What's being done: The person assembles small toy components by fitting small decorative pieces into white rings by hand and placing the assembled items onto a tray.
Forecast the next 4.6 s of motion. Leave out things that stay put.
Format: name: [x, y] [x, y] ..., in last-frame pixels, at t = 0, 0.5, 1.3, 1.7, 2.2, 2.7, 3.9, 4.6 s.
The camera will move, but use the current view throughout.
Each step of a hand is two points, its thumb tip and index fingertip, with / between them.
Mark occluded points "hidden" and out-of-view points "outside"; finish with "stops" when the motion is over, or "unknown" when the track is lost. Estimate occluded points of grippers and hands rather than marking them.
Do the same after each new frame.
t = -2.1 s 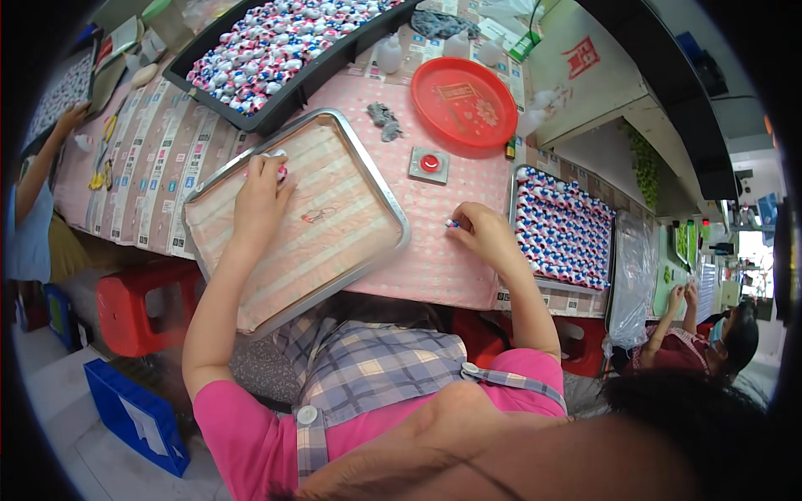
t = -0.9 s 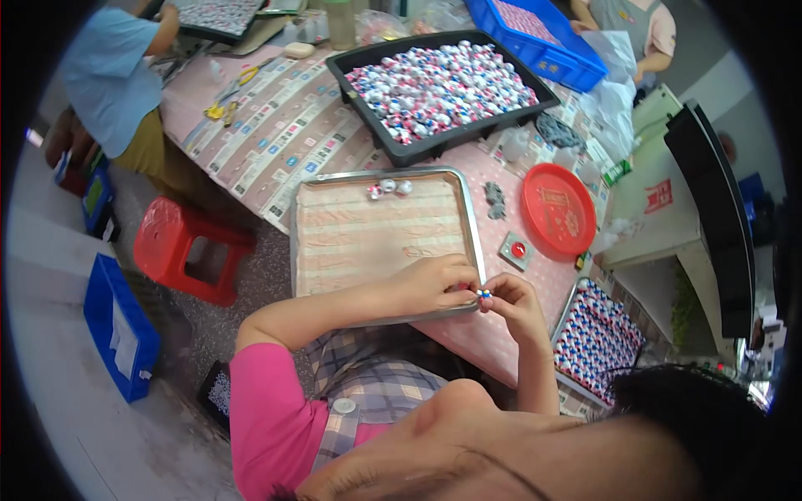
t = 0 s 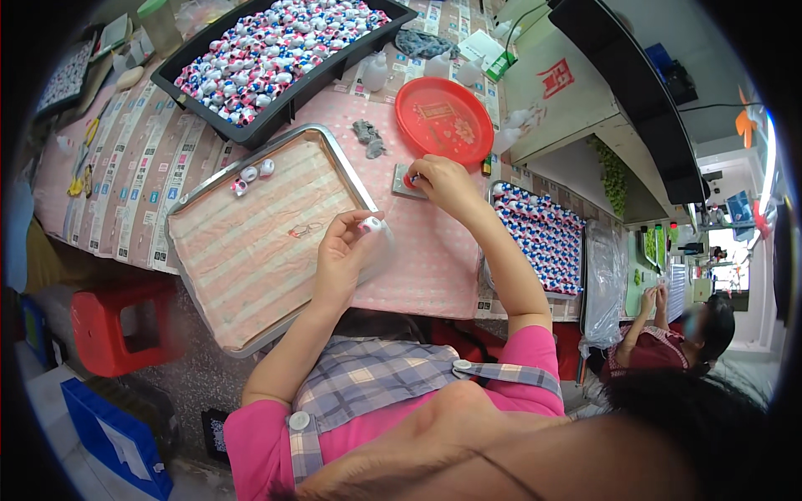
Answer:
white and pink toy body: [371, 224] [371, 221] [385, 238] [380, 245] [564, 225] hidden hidden hidden
white and pink toy body: [239, 188] [239, 188] [239, 188] [239, 188] [239, 188] [239, 188] [214, 206] [218, 206]
small blue and white toy piece: [415, 179] [407, 189] [394, 235] [390, 238] [565, 222] hidden hidden hidden
left hand: [373, 231]/[370, 213] [376, 232]/[370, 212] [385, 250]/[380, 232] [385, 257]/[373, 235] [237, 228]/[238, 214] [227, 209]/[225, 192] [220, 213]/[211, 199] [225, 212]/[219, 200]
right hand: [418, 179]/[416, 176] [412, 194]/[408, 183] [399, 240]/[394, 232] [390, 252]/[386, 230] [556, 222]/[565, 217] [562, 221]/[568, 209] [541, 126]/[550, 121] [535, 119]/[537, 113]

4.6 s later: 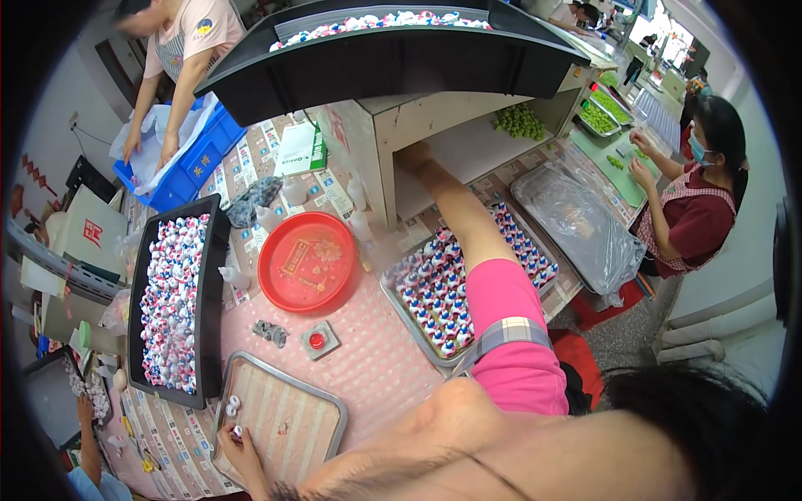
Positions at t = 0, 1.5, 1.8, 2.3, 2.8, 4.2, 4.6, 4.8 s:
white and pink toy body: [237, 432] [320, 411] [321, 409] [320, 408] [314, 404] [324, 406] [319, 416] [329, 417]
small blue and white toy piece: hidden [355, 369] [339, 404] [342, 403] [327, 325] [329, 398] [329, 402] [335, 403]
left hand: [245, 431]/[236, 427] [334, 411]/[324, 389] [337, 408]/[323, 392] [336, 408]/[323, 391] [323, 406]/[314, 387] [338, 408]/[324, 392] [334, 414]/[318, 403] [342, 415]/[321, 404]
right hand: [396, 144]/[395, 135] [364, 376]/[356, 371] [343, 406]/[341, 396] [338, 400]/[339, 398] [333, 325]/[326, 319] [333, 399]/[325, 395] [336, 406]/[322, 398] [343, 413]/[330, 396]

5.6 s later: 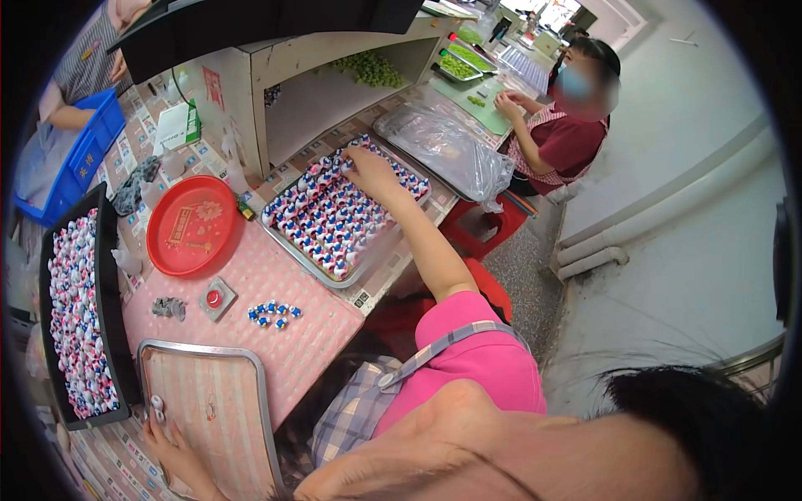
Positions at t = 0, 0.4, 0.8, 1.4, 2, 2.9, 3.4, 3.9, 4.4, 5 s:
white and pink toy body: [159, 416] [161, 415] [159, 419] [184, 414] [221, 405] [234, 375] [215, 379] [207, 377] [200, 374] [201, 365]
small blue and white toy piece: hidden hidden hidden hidden [261, 308] [241, 342] [219, 284] [220, 283] [219, 283] [206, 339]
left hand: [166, 429]/[151, 415] [163, 419]/[146, 403] [161, 421]/[147, 412] [181, 443]/[163, 431] [238, 396]/[228, 383] [241, 362]/[237, 356] [222, 372]/[215, 356] [222, 373]/[210, 356] [209, 368]/[202, 362] [219, 356]/[202, 344]
right hand: [345, 172]/[344, 154] [349, 171]/[347, 151] [348, 167]/[342, 160] [341, 166]/[333, 153] [267, 305]/[257, 302] [244, 349]/[238, 342] [226, 281]/[217, 276] [225, 282]/[218, 279] [224, 281]/[215, 275] [211, 340]/[203, 335]

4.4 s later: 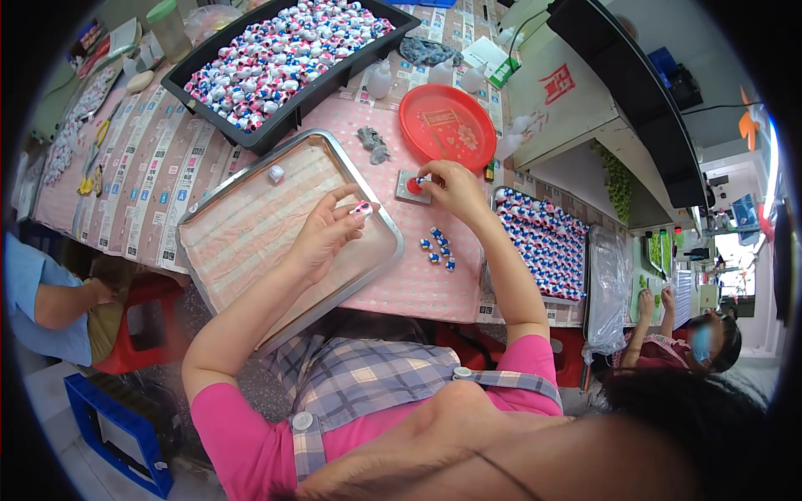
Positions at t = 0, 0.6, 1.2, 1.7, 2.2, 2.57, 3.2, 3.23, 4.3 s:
white and pink toy body: [362, 209] [374, 207] [385, 220] [435, 207] [570, 232] [574, 236] hidden hidden hidden
white and pink toy body: [276, 174] [276, 174] [276, 174] [276, 174] [274, 176] [273, 177] [380, 222] [387, 227] hidden
small blue and white toy piece: [421, 182] [393, 198] [395, 215] [446, 205] [571, 228] hidden hidden hidden hidden
small blue and white toy piece: hidden hidden hidden hidden hidden hidden [423, 228] [420, 230] [430, 179]
left hand: [361, 213]/[357, 203] [381, 218]/[378, 196] [386, 232]/[385, 211] [406, 220]/[414, 190] [272, 182]/[277, 167] [273, 180]/[275, 168] [381, 232]/[389, 217] [384, 233]/[391, 220] [378, 228]/[382, 218]
right hand: [427, 185]/[426, 174] [397, 204]/[393, 194] [400, 220]/[394, 212] [448, 214]/[452, 194] [563, 234]/[573, 227] [570, 233]/[581, 224] [427, 233]/[424, 223] [425, 236]/[420, 224] [434, 183]/[431, 175]

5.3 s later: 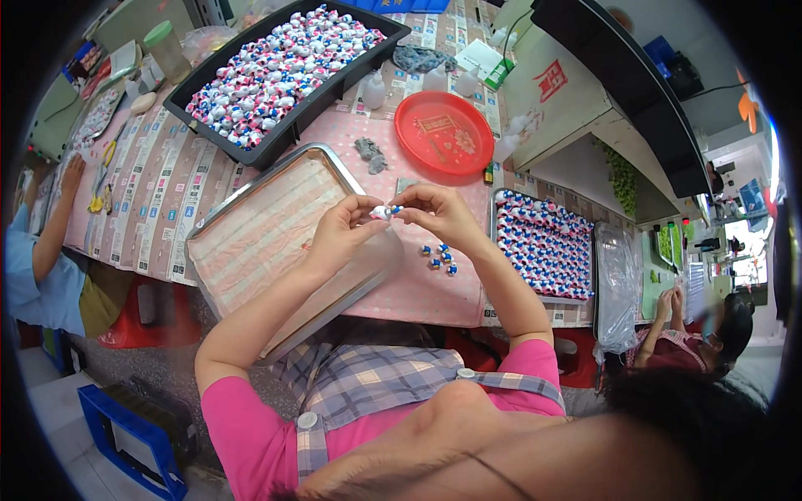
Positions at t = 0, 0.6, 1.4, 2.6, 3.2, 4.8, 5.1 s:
metal tray with striped liner: [292, 248] [292, 248] [292, 248] [292, 248] [292, 248] [292, 238] [194, 230]
white and pink toy body: [378, 212] [385, 239] [374, 261] [583, 236] [587, 233] hidden hidden
small blue and white toy piece: [395, 210] [408, 227] [412, 231] [585, 234] hidden hidden hidden
left hand: [384, 222]/[383, 206] [402, 244]/[396, 227] [404, 256]/[398, 236] [306, 231]/[306, 227] [284, 230]/[282, 225] [255, 306]/[258, 290] [183, 315]/[188, 301]
right hand: [399, 214]/[393, 205] [412, 231]/[408, 221] [416, 235]/[416, 224] [578, 235]/[585, 229] [584, 234]/[595, 222] [428, 233]/[435, 230] [427, 229]/[433, 225]

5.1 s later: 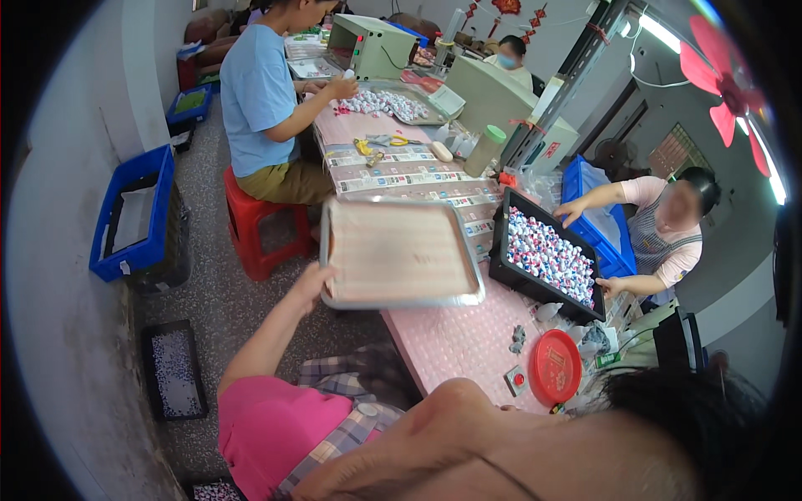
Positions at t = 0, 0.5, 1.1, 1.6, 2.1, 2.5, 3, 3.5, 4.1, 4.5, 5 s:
metal tray with striped liner: [399, 252] [370, 195] [372, 177] [377, 174] stops
left hand: [337, 269]/[346, 269] [330, 213]/[335, 213] [327, 180]/[330, 190] [325, 166]/[321, 162] [395, 218]/[399, 217] [412, 261]/[414, 255] [405, 257]/[406, 249] [452, 284]/[455, 281] outside outside outside

